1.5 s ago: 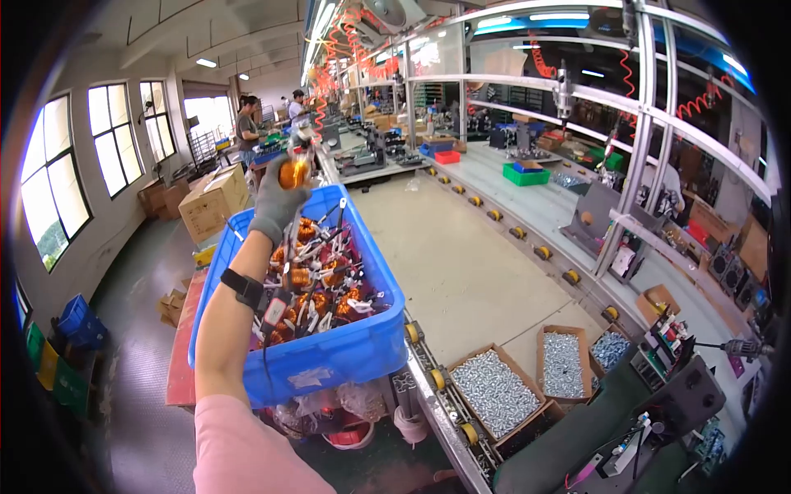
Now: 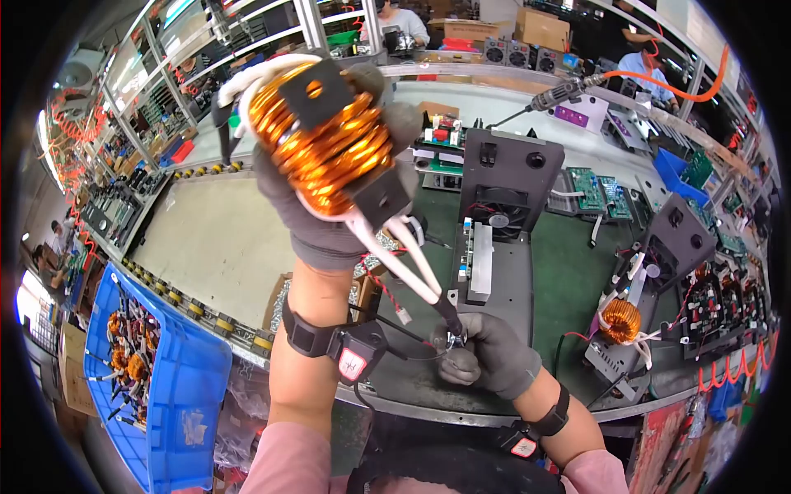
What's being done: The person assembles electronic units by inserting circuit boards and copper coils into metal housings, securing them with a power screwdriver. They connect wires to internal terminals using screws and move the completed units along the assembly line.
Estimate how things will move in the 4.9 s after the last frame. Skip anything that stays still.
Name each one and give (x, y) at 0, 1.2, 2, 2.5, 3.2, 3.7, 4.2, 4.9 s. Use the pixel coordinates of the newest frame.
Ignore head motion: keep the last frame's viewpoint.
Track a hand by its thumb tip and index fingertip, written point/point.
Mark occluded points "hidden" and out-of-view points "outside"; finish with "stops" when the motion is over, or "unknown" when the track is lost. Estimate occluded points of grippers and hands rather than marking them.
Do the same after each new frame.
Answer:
copper toroidal coil with leads: (324, 138) (317, 237) (386, 307) (370, 320) (370, 327) (363, 333) (369, 325) (386, 326)
left hand: (251, 151)/(332, 51) (311, 246)/(326, 219) (397, 310)/(391, 288) (376, 327)/(372, 303) (374, 339)/(366, 311) (364, 347)/(348, 310) (378, 332)/(365, 308) (395, 340)/(379, 313)
right hand: (456, 321)/(440, 341) (505, 301)/(508, 272) (515, 357)/(506, 351) (494, 368)/(506, 365) (511, 367)/(505, 366) (501, 373)/(499, 363) (503, 361)/(498, 352) (508, 359)/(507, 357)

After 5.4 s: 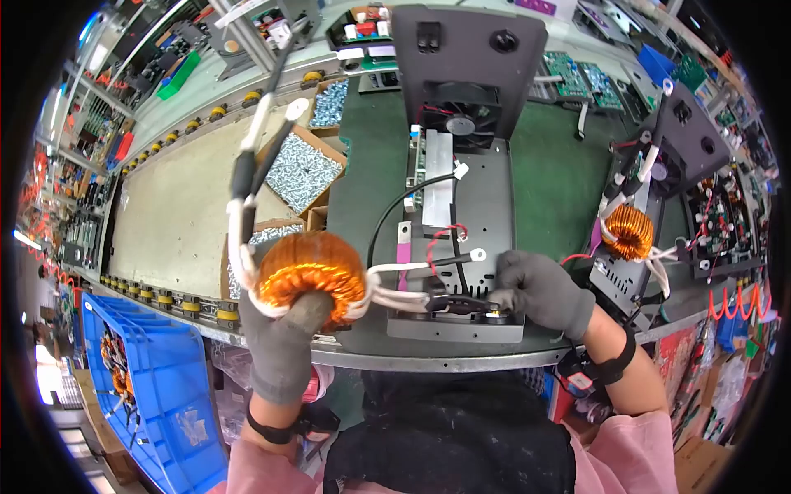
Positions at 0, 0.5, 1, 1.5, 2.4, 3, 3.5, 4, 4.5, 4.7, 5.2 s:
copper toroidal coil with leads: (311, 277) (626, 319) (519, 275) (436, 247) (480, 260) (494, 262) (496, 253) (486, 259) (478, 264) (455, 241) (429, 207)
gray metal housing with fan: (462, 188) (462, 188) (462, 188) (462, 188) (462, 188) (462, 188) (462, 188) (462, 188) (466, 161) (431, 148) (456, 146)
left hand: (321, 301)/(307, 244) (666, 303)/(658, 175) (412, 323)/(422, 313) (460, 337)/(466, 293) (453, 248)/(464, 222) (465, 244)/(474, 238) (466, 250)/(481, 237) (469, 248)/(473, 242) (465, 274)/(482, 234) (466, 264)/(467, 204) (414, 222)/(421, 173)
right hand: (492, 304)/(499, 295) (574, 336)/(505, 308) (522, 297)/(511, 266) (482, 283)/(503, 250) (552, 320)/(515, 307) (673, 286)/(666, 261) (545, 251)/(534, 197) (405, 376)/(388, 321) (486, 347)/(505, 318) (501, 340)/(513, 312) (381, 282)/(365, 253)

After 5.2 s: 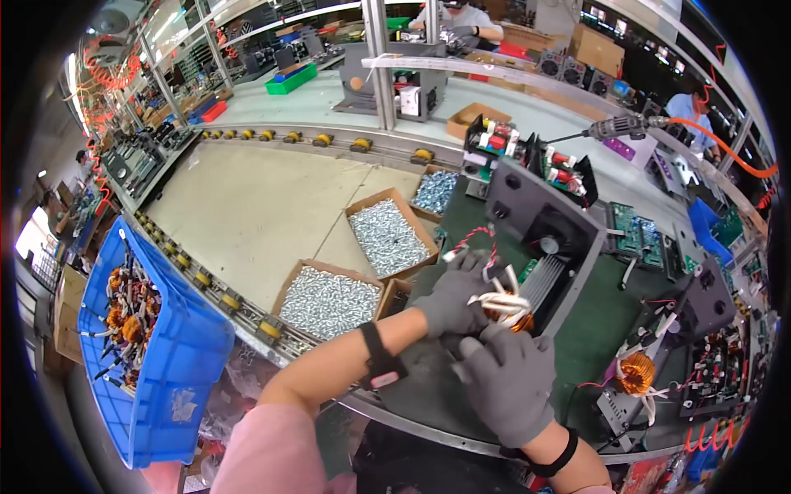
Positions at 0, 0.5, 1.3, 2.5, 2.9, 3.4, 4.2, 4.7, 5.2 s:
copper toroidal coil with leads: (510, 321) (516, 320) (516, 320) (516, 320) (516, 320) (519, 320) (517, 378) (521, 382) (516, 385)
gray metal housing with fan: (538, 278) (536, 292) (536, 292) (536, 292) (536, 292) (546, 286) (554, 313) (557, 313) (555, 324)
red and black power screwdriver: hidden (692, 469) (673, 480) (507, 440) (588, 434) (586, 395) (590, 442) (600, 423) (620, 370)
left hand: (484, 325)/(501, 288) (329, 284)/(321, 264) (332, 297)/(333, 296) (451, 384)/(457, 397) (451, 362)/(442, 368) (498, 331)/(509, 307) (515, 393)/(520, 362) (518, 389)/(521, 362) (559, 294)/(557, 309)
right hand: (467, 367)/(471, 344) (549, 464)/(567, 446) outside (483, 468)/(507, 431) (549, 485)/(566, 438) (545, 453)/(567, 408) (573, 480)/(590, 442) (584, 463)/(617, 412) (588, 422)/(616, 383)

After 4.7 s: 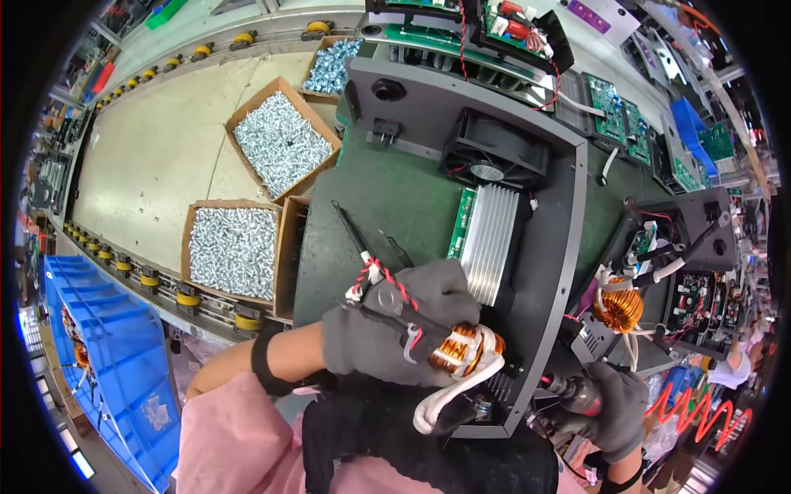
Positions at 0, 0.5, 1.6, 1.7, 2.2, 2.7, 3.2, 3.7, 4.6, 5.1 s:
copper toroidal coil with leads: (467, 350) (462, 347) (462, 347) (462, 347) (462, 347) (457, 349) (451, 349) (419, 338) (354, 287) (301, 222)
gray metal housing with fan: (519, 235) (516, 254) (516, 254) (516, 254) (516, 254) (480, 260) (470, 263) (455, 258) (424, 220) (394, 203)
red and black power screwdriver: (575, 394) (587, 365) (580, 353) (580, 354) (582, 354) (576, 390) (557, 388) (517, 392) (476, 378) (484, 371)
left hand: (461, 363)/(465, 322) (522, 234)/(518, 242) (573, 268)/(543, 275) (566, 258)/(541, 276) (498, 283)/(526, 235) (449, 350)/(464, 317) (449, 342)/(449, 309) (417, 345)/(412, 299) (341, 279)/(353, 248) (220, 307)/(222, 287)
right hand: (554, 428)/(596, 367) (557, 414)/(599, 353) (554, 393)/(595, 351) (557, 394)/(595, 353) (554, 395)/(604, 360) (563, 437)/(592, 381) (561, 417)/(581, 384) (520, 421)/(543, 387) (475, 408)/(501, 360) (475, 398)/(503, 352)

